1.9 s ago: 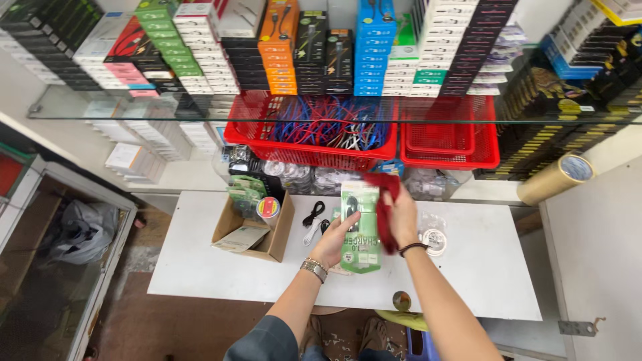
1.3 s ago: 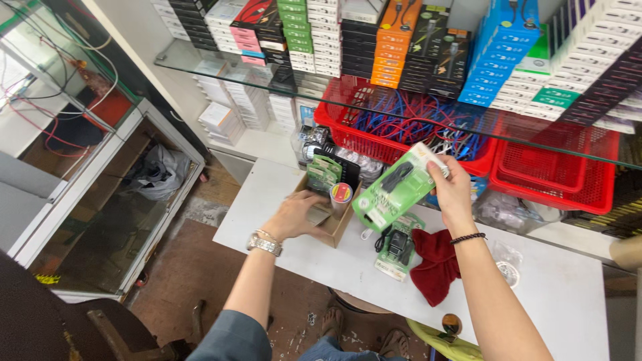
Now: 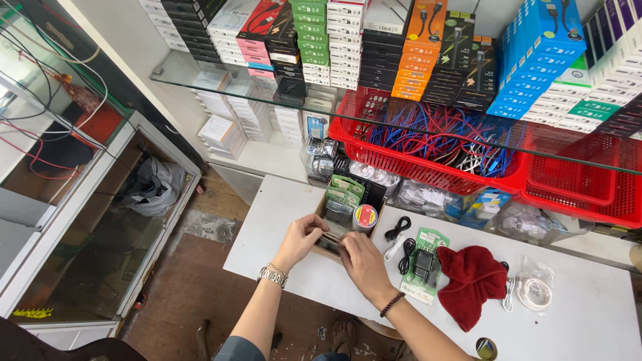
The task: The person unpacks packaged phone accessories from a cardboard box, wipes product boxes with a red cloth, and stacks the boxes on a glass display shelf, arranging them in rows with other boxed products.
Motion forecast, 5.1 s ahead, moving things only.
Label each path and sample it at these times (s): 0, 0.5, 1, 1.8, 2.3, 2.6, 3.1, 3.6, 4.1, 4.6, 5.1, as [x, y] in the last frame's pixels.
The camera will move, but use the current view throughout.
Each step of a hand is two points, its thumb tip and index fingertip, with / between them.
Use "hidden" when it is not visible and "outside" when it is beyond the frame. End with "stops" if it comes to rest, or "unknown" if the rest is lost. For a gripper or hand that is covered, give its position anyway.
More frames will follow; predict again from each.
green car charger blister pack: [330, 239] [331, 233] [336, 221] [341, 231] stops
green QC3.0 wall charger pack: [424, 265] [424, 265] [424, 265] [428, 257] [431, 258] [442, 252] [445, 264] [428, 219] [372, 211] [327, 223] [329, 229]
red cloth: [469, 283] [469, 283] [469, 283] [470, 280] [487, 287] [478, 283] [488, 228] [454, 282] [438, 266] [438, 266] [443, 267]
left hand: [320, 228]/[325, 227] [324, 214]/[328, 210] [332, 175]/[332, 173] [434, 246]/[430, 245] [440, 248]/[431, 243] [451, 259]/[453, 249] [463, 258]/[461, 245] [431, 217]/[427, 209] [367, 224]/[362, 202] [324, 215]/[314, 203] [323, 210]/[319, 207]
right hand: [340, 249]/[344, 243] [340, 247]/[339, 238] [348, 206]/[349, 194] [446, 252]/[440, 260] [452, 265]/[454, 258] [459, 318]/[454, 284] [482, 239]/[488, 226] [459, 263]/[452, 246] [393, 204]/[391, 192] [328, 225]/[328, 218] [399, 221]/[405, 210]

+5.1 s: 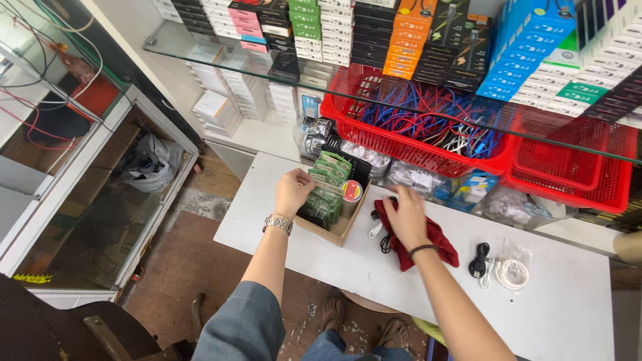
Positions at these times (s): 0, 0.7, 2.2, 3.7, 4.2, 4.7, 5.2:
coiled black cable: [376, 214] [376, 214] [405, 198] [432, 174] [427, 170] [452, 194] [452, 194]
coiled black cable: [386, 243] [395, 229] [406, 215] [424, 192] [420, 198] [399, 195] [384, 194]
coiled black cable: [480, 260] [480, 260] [466, 213] [488, 181] [510, 179] [497, 202] [488, 233]
bundled white cable: [376, 231] hidden [416, 213] [455, 175] [486, 182] [476, 204] [472, 234]
left hand: [312, 184]/[309, 181] [404, 238]/[388, 215] [405, 207]/[418, 200] [446, 189]/[446, 178] [428, 184]/[441, 169] [411, 197]/[413, 178] [397, 196]/[384, 186]
right hand: [383, 195]/[389, 184] [421, 249]/[438, 236] [472, 218]/[452, 199] [483, 185]/[472, 163] [486, 177]/[484, 169] [472, 203]/[467, 197] [471, 225]/[465, 229]

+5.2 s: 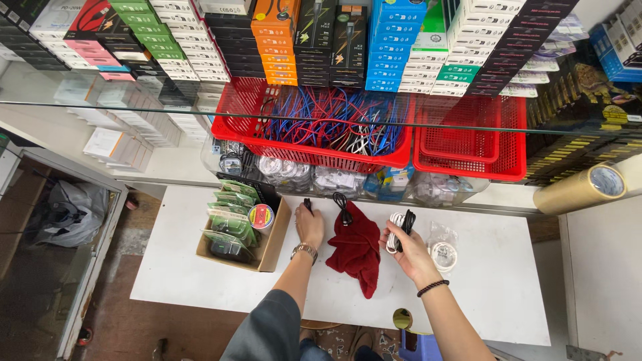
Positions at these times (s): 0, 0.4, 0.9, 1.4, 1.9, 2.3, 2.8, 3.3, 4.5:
coiled black cable: [342, 209] [332, 198] [262, 237] [208, 262] [214, 254] [219, 249] [221, 257] hidden [231, 253]
coiled black cable: [308, 206] [331, 202] [296, 222] [238, 243] [242, 240] [246, 236] [236, 251] hidden hidden
coiled black cable: [404, 230] [386, 218] [307, 217] [247, 242] [255, 231] [253, 231] [241, 248] hidden hidden
bundled white cable: [394, 232] [379, 215] [300, 209] [241, 228] [255, 217] [240, 232] [245, 248] [255, 246] [243, 257]
left hand: [320, 205]/[306, 197] [346, 203]/[339, 200] [286, 217]/[299, 208] [242, 237]/[246, 221] [238, 232]/[241, 221] [222, 237]/[224, 227] [224, 237]/[224, 231] [227, 232]/[228, 226] [420, 258]/[404, 242]
right hand: [391, 223]/[388, 226] [377, 217]/[374, 211] [289, 239]/[290, 204] [261, 249]/[249, 220] [255, 226]/[258, 214] [243, 243]/[246, 227] [250, 260]/[239, 247] [261, 252]/[255, 244] [432, 253]/[455, 237]

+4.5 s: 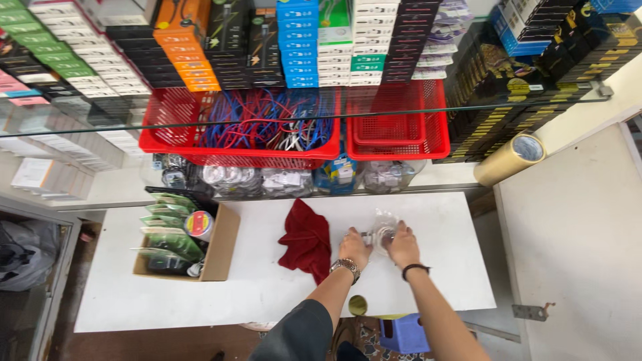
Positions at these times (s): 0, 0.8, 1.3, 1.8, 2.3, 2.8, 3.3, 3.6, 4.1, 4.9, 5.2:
small bundled white cable: [366, 239] [237, 219] [181, 247] [147, 250] [124, 243] [122, 248] [179, 251] [211, 239] hidden hidden [198, 253]
white cable coil in clear bag: [386, 235] [282, 200] [176, 232] [154, 265] [148, 274] [148, 268] [161, 224] [171, 232] [176, 242] [173, 237] [166, 245]
left hand: [372, 243]/[356, 230] [243, 225]/[243, 214] [192, 255]/[179, 250] [154, 252]/[142, 248] [136, 243]/[122, 244] [133, 248]/[120, 251] [186, 252]/[183, 247] [212, 243]/[211, 242] [208, 262]/[210, 260] [208, 241]/[208, 241] [197, 255]/[196, 247]
right hand: [383, 236]/[403, 218] [306, 195]/[302, 176] [213, 216]/[208, 204] [192, 262]/[171, 241] [184, 271]/[177, 269] [184, 258]/[172, 251] [193, 216]/[195, 206] [190, 222]/[203, 216] [195, 241]/[195, 223] [191, 222]/[201, 206] [186, 231]/[194, 216]

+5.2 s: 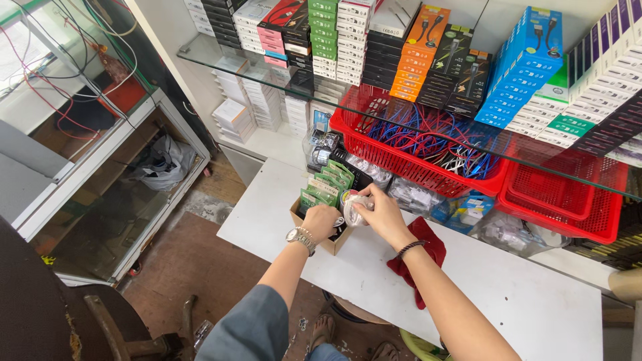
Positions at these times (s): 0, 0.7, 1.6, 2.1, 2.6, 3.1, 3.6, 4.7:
green QC3.0 wall charger pack: [311, 203] [311, 203] [311, 203] [311, 203] [311, 203] [311, 203] [311, 203] outside
open cardboard box: [326, 221] [326, 221] [326, 221] [326, 221] [326, 221] [326, 221] [326, 221] [623, 285]
coiled black cable: hidden hidden hidden hidden [326, 224] [326, 224] [326, 224] [630, 300]
bundled white cable: hidden hidden hidden hidden [341, 210] [337, 225] [339, 224] [640, 299]
small bundled white cable: [337, 227] [325, 215] [333, 214] [303, 195] hidden hidden hidden hidden
white cable coil in clear bag: [355, 210] [337, 218] [340, 220] hidden hidden hidden hidden hidden
left hand: [334, 229]/[336, 222] [316, 218]/[322, 213] [328, 218]/[333, 209] [318, 191]/[316, 189] [317, 207]/[309, 201] [329, 221]/[332, 218] [320, 201]/[319, 198] [552, 264]/[550, 229]
right hand: [354, 206]/[361, 197] [335, 210]/[339, 200] [347, 213]/[345, 210] [331, 232]/[337, 231] [340, 212]/[345, 207] [343, 221]/[342, 205] [349, 225]/[362, 211] [641, 319]/outside

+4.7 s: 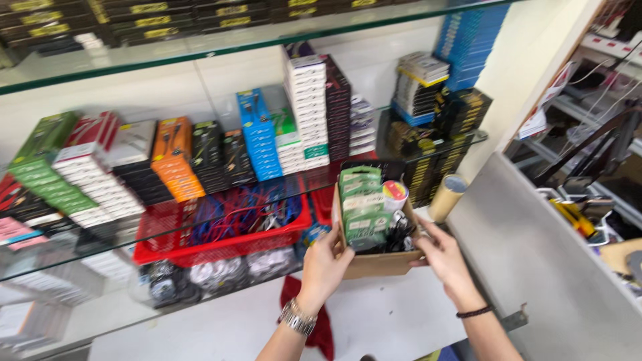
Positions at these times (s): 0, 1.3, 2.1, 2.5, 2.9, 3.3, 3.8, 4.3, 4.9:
green QC3.0 wall charger pack: [365, 223] [400, 108] [381, 90] stops
open cardboard box: [376, 237] [407, 129] [391, 108] [397, 104] stops
coiled black cable: [396, 237] [421, 114] [402, 94] stops
stack of purple and white packs: [361, 128] [361, 128] [361, 128] [361, 128] [361, 128] [354, 121] [371, 144] stops
left hand: [350, 248]/[337, 224] [391, 140]/[380, 128] [377, 122]/[361, 109] [374, 158]/[365, 146] [342, 162]/[342, 160] [341, 167]/[339, 163] [340, 148]/[339, 161] [352, 146]/[349, 152] [355, 151]/[347, 151]
right hand: [417, 239]/[416, 217] [434, 113]/[427, 111] [421, 99]/[424, 96] [410, 130]/[403, 132] [362, 146]/[360, 146] [361, 145]/[360, 147] [389, 157]/[389, 155] [357, 119]/[355, 120] [355, 111]/[352, 109]

